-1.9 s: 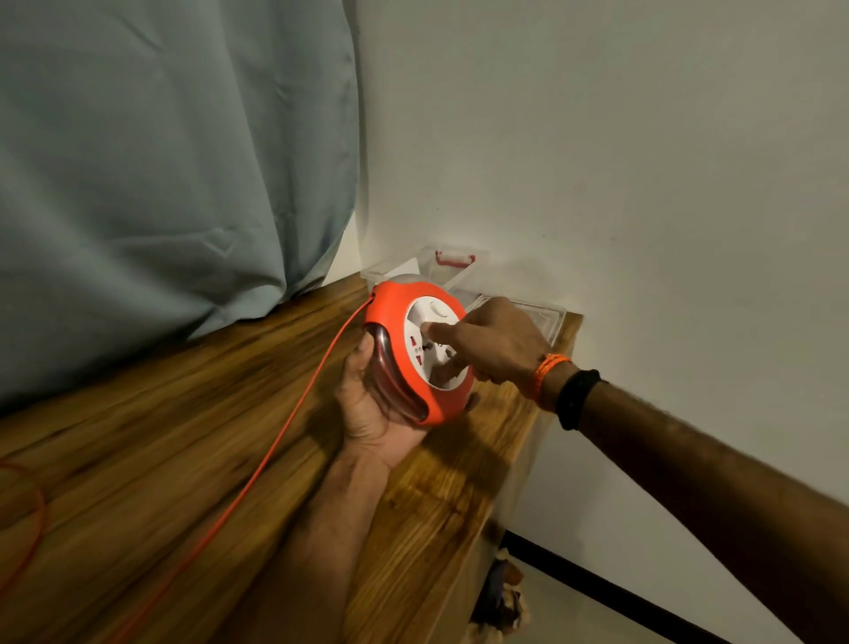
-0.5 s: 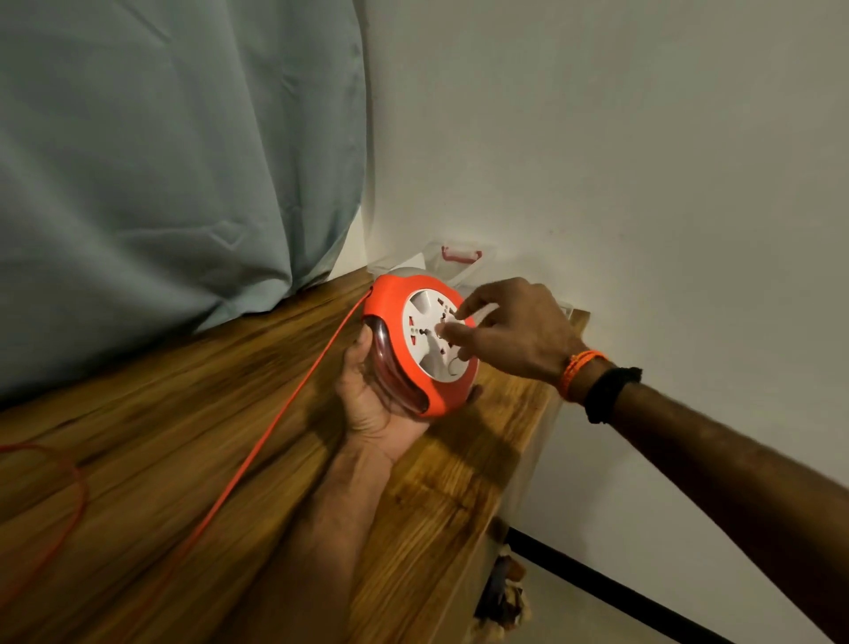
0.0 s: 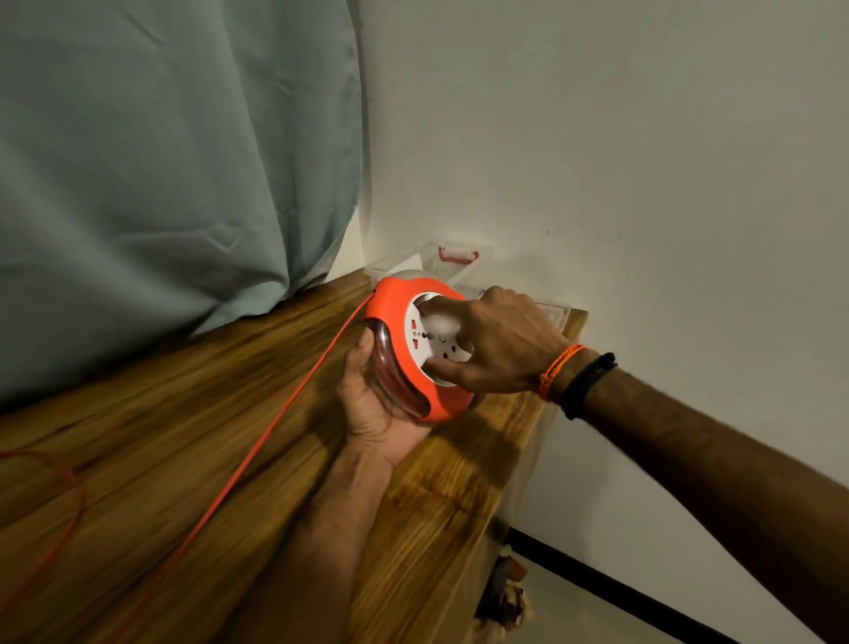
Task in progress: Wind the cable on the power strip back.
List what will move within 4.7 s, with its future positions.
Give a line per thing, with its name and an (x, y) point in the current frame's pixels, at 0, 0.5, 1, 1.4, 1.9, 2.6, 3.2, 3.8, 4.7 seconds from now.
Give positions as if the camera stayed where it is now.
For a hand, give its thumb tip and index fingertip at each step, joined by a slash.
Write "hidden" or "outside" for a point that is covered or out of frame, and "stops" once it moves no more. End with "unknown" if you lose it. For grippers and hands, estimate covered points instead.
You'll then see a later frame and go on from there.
right hand: (423, 357)/(414, 295) (444, 316)/(454, 338) (428, 351)/(425, 296) (436, 364)/(437, 323) (447, 317)/(457, 342) (424, 356)/(419, 296) (446, 318)/(455, 337) (424, 357)/(422, 296) (446, 318)/(459, 342)

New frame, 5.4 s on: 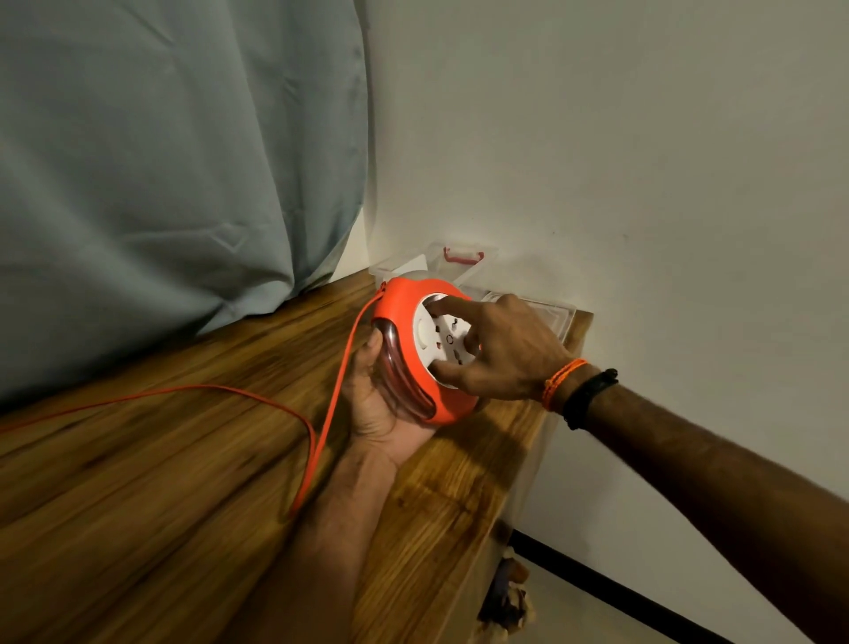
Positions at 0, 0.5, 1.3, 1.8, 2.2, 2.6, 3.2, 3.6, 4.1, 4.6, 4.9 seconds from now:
right hand: (430, 359)/(426, 301) (455, 328)/(466, 354) (429, 361)/(416, 296) (451, 353)/(464, 370) (452, 346)/(453, 306) (443, 371)/(414, 312) (445, 337)/(461, 364) (450, 362)/(441, 306) (436, 366)/(423, 309) (430, 323)/(448, 330) (451, 363)/(439, 310)

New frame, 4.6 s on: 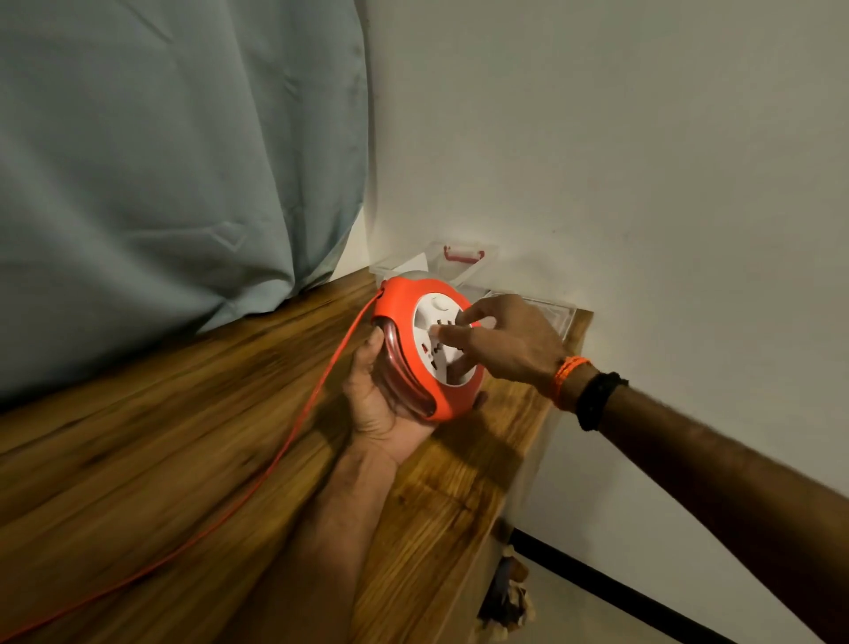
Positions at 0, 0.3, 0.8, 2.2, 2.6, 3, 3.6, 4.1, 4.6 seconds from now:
right hand: (430, 321)/(449, 329) (451, 362)/(440, 308) (435, 363)/(425, 305) (487, 361)/(492, 334) (434, 328)/(456, 355) (457, 365)/(435, 308) (442, 330)/(455, 339) (447, 333)/(460, 307) (440, 366)/(422, 306)

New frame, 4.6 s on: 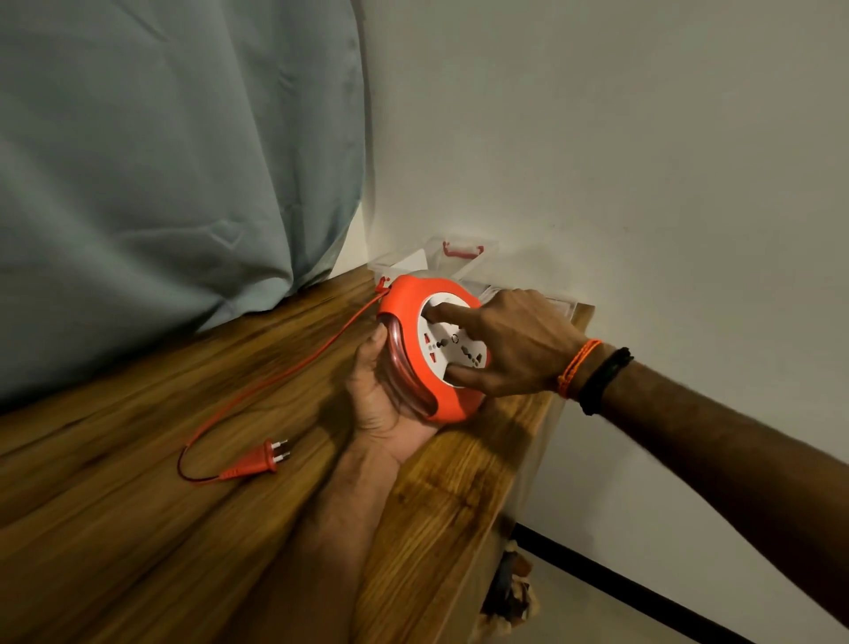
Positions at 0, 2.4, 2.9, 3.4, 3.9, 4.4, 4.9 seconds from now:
orange and white power strip reel: (434, 348) (432, 346) (430, 345) (429, 344) (429, 342) (376, 369) (233, 395)

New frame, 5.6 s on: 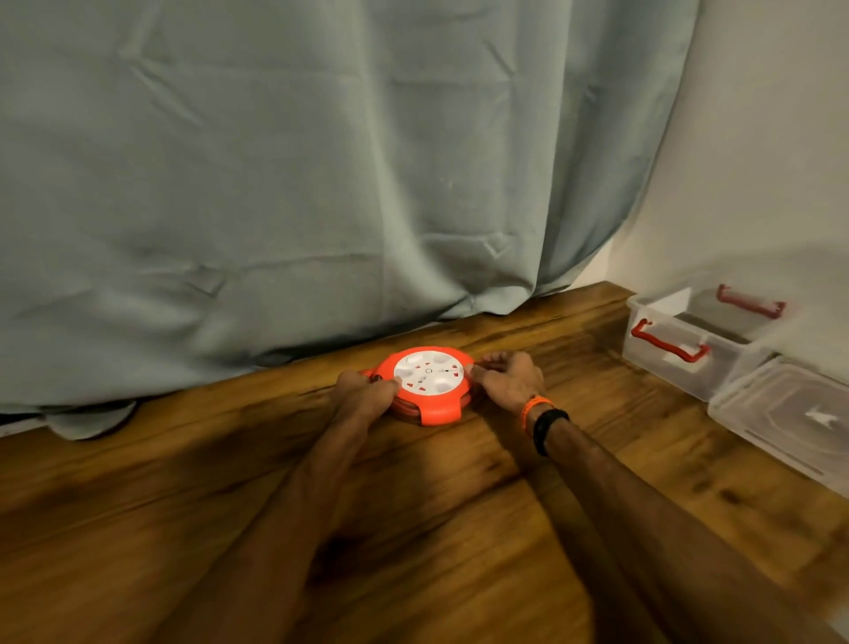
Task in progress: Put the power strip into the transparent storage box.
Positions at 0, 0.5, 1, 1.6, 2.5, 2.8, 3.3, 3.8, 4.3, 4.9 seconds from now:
orange and white power strip reel: (428, 381) (421, 380) (421, 380) (421, 380) (421, 380) (421, 380) (433, 382) (431, 384) (466, 306) (681, 350)
transparent storage box with red latches: (703, 339) (703, 339) (727, 326) (668, 348) (634, 438) stops
left hand: (398, 378)/(371, 383) (512, 355)/(484, 336) (699, 344)/(675, 304) (640, 364)/(636, 345) (596, 479)/(589, 430) (539, 393)/(496, 339) (406, 370)/(383, 369) (417, 370)/(400, 371) (440, 323)/(425, 292) (548, 364)/(524, 330)
right hand: (467, 362)/(481, 360) (585, 364)/(597, 345) (723, 366)/(742, 325) (675, 383)/(676, 351) (655, 477)/(650, 435) (620, 380)/(633, 349) (471, 340)/(474, 338) (450, 354)/(466, 348) (484, 277)/(501, 283) (710, 318)/(716, 303)

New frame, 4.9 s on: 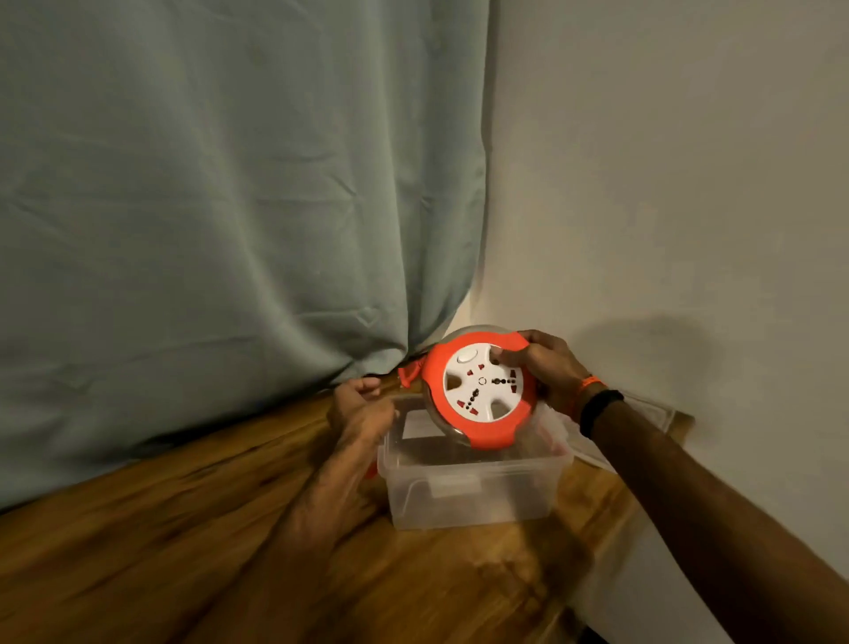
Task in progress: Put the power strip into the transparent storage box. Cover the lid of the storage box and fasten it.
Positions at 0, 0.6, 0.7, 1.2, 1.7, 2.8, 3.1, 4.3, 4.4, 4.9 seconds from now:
orange and white power strip reel: (480, 385) (467, 452) (468, 454) (471, 457) (472, 444) stops
transparent plastic lid: (626, 425) (626, 425) (626, 425) (626, 425) (626, 425) (605, 415) (599, 328) (465, 371) (464, 370) (467, 402)
left hand: (396, 410)/(378, 385) (390, 420)/(379, 395) (390, 420)/(380, 394) (391, 422)/(382, 396) (480, 365)/(469, 348) (594, 392)/(571, 380) (570, 315)/(552, 289) (386, 334)/(357, 341) (381, 358)/(379, 370) (392, 397)/(391, 395)
right hand: (492, 360)/(498, 349) (473, 425)/(476, 424) (475, 429)/(480, 426) (488, 421)/(498, 425) (577, 382)/(581, 371) (664, 422)/(669, 425) (661, 338)/(668, 340) (535, 357)/(522, 354) (537, 363)/(520, 359) (548, 387)/(542, 393)

